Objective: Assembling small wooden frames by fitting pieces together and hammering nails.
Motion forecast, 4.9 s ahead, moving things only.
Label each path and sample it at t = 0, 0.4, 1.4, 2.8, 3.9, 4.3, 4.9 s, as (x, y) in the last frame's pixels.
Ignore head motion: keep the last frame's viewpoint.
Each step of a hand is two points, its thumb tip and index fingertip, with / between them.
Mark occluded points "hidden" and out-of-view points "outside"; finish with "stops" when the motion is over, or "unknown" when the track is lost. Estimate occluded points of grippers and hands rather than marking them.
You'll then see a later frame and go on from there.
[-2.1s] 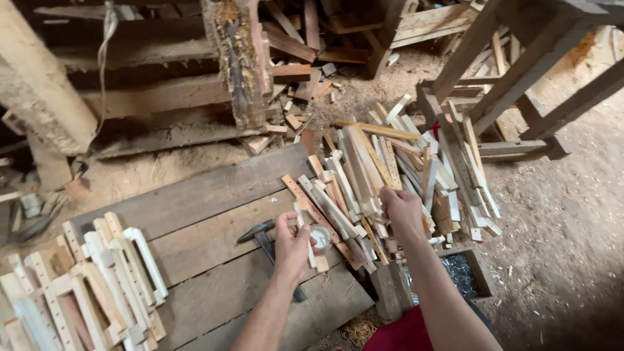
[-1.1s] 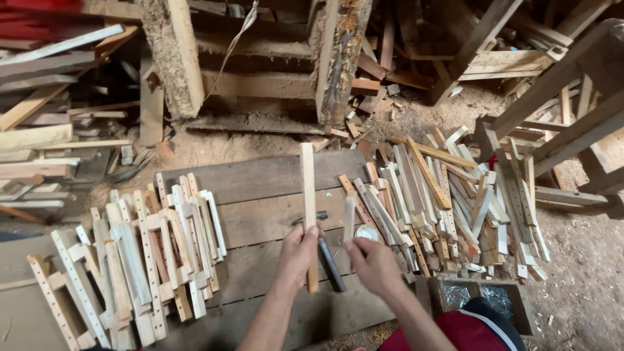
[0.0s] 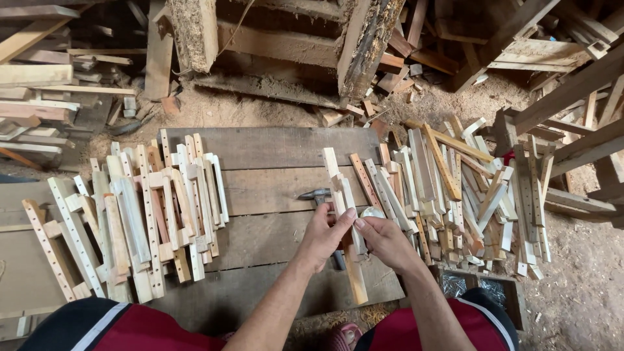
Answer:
long wooden strip with drilled holes: (344, 226) (342, 225) (323, 205) (324, 202) (321, 199) stops
short U-shaped wooden handle piece: (352, 214) (350, 214) (334, 199) (336, 197) (331, 193) stops
left hand: (353, 210)/(342, 208) (354, 210)/(341, 209) (336, 192)/(322, 194) (337, 192)/(322, 190) (334, 190)/(319, 188) stops
right hand: (359, 220)/(362, 241) (357, 219)/(360, 241) (346, 243)/(353, 229) (347, 243)/(353, 228) (351, 238)/(352, 228) stops

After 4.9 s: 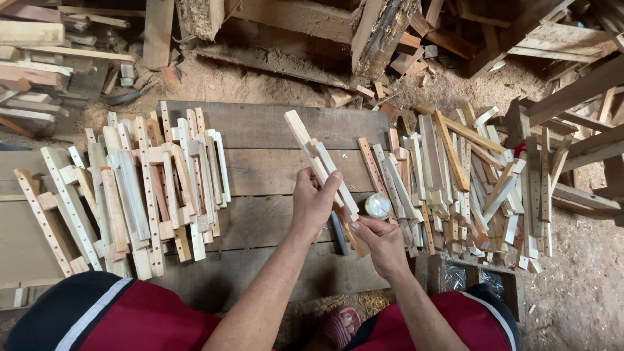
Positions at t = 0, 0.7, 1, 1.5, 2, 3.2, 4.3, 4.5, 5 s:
long wooden strip with drilled holes: (325, 184) (326, 182) (326, 182) (328, 176) (326, 176) (324, 220) (298, 194) (288, 193) (296, 199)
short U-shaped wooden handle piece: (336, 179) (336, 179) (336, 179) hidden hidden (331, 223) (310, 191) hidden hidden
left hand: (338, 174)/(322, 173) (338, 173)/(324, 172) (338, 174)/(324, 172) (331, 177)/(327, 170) (332, 178)/(327, 170) (313, 181)/(325, 165) (295, 182)/(299, 178) (298, 183)/(287, 178) (306, 196)/(290, 190)
right hand: (354, 225)/(357, 219) (355, 226)/(359, 219) (354, 227)/(358, 220) (347, 221)/(357, 206) (345, 221)/(355, 210) (332, 246)/(326, 237) (321, 202)/(324, 208) (323, 205)/(337, 210) (315, 188)/(318, 176)

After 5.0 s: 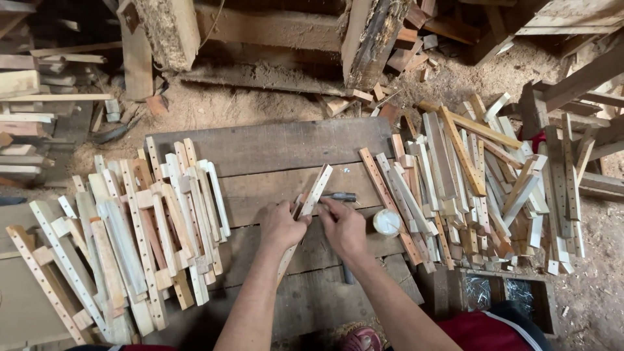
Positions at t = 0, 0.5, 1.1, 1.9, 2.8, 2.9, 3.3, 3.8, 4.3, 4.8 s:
long wooden strip with drilled holes: (300, 222) (291, 212) (287, 223) (292, 211) (284, 223) stops
hammer with dark handle: (341, 228) (341, 228) (341, 228) (341, 228) (342, 194) (336, 199) (323, 206) (323, 205) (329, 201) (320, 205)
left hand: (311, 219)/(293, 212) (295, 201)/(288, 188) (295, 205)/(292, 190) (296, 198)/(298, 194) (294, 196)/(297, 192) (296, 198)/(299, 192) (297, 198)/(300, 192) (293, 198)/(297, 194) (293, 199)/(290, 190) (294, 200)/(287, 193)
right hand: (318, 212)/(320, 199) (306, 201)/(304, 194) (327, 243)/(328, 240) (315, 200)/(314, 198) (346, 220)/(337, 212) (344, 222)/(334, 228) (331, 229)/(324, 238) (331, 226)/(330, 241) (335, 223)/(331, 239) (320, 223)/(329, 241)

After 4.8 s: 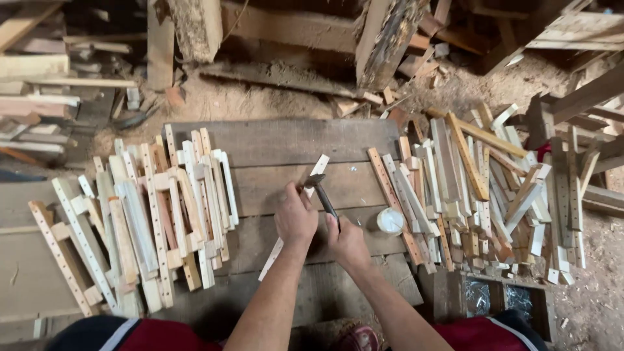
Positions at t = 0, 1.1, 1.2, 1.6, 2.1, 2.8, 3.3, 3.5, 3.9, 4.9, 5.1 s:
hammer with dark handle: (327, 203) (346, 202) (347, 203) (347, 202) (347, 202) (347, 202) (347, 202) (347, 202) (347, 202) (326, 202) (330, 203)
left hand: (303, 195)/(297, 188) (295, 199)/(294, 189) (294, 200)/(289, 184) (296, 220)/(308, 193) (322, 199)/(317, 190) (308, 201)/(298, 183) (308, 196)/(310, 190) (298, 192)/(299, 187) (304, 194)/(306, 192) stops
right hand: (327, 217)/(334, 235) (349, 229)/(359, 219) (346, 226)/(353, 218) (332, 233)/(331, 231) (349, 238)/(350, 238) (330, 224)/(330, 221) (323, 189)/(321, 188) (319, 187)/(317, 187) (322, 192)/(328, 187) (334, 222)/(328, 230) (334, 224)/(328, 231)

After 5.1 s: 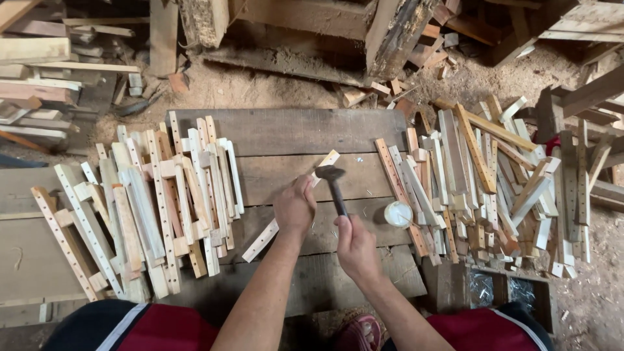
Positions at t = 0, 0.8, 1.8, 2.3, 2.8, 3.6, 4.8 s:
hammer with dark handle: (337, 197) (349, 210) (333, 202) (345, 201) (335, 210) stops
left hand: (309, 184)/(312, 181) (311, 193)/(305, 186) (311, 193)/(305, 189) (311, 194)/(305, 191) (311, 198)/(297, 177) (321, 204)/(319, 198) (305, 183)/(307, 179)
right hand: (341, 219)/(334, 225) (353, 225)/(338, 230) (337, 216)/(336, 231) (345, 220)/(345, 233) (351, 227)/(351, 226) (352, 231)/(357, 231) (336, 199)/(342, 198)

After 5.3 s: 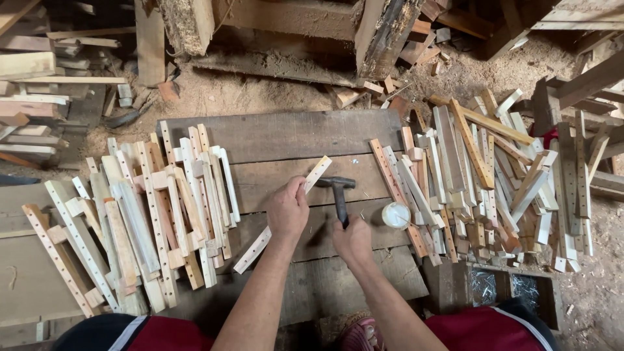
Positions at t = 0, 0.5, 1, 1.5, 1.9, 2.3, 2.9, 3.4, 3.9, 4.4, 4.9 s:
long wooden strip with drilled holes: (283, 214) (283, 214) (283, 215) (283, 215) (283, 215) (281, 217) (291, 198) (310, 201) (285, 218) (282, 219) (279, 221)
hammer with dark handle: (340, 207) (330, 200) (328, 200) (336, 196) (335, 196) (323, 204) (353, 209) stops
left hand: (302, 189)/(306, 184) (305, 186)/(306, 183) (303, 190)/(304, 184) (309, 197)/(300, 180) (307, 195)/(298, 181) (306, 199)/(297, 182) (287, 181)/(278, 195) (333, 207)/(339, 201) (307, 205)/(300, 201) (306, 202)/(300, 190) (308, 201)/(304, 189)
right hand: (337, 222)/(342, 226) (335, 219)/(328, 221) (333, 220)/(328, 225) (339, 217)/(334, 222) (335, 214)/(334, 224) (329, 215)/(336, 228) (341, 222)/(346, 216) (401, 190)/(375, 198) (343, 233)/(347, 233) (349, 222)/(347, 224) (343, 233)/(344, 226)

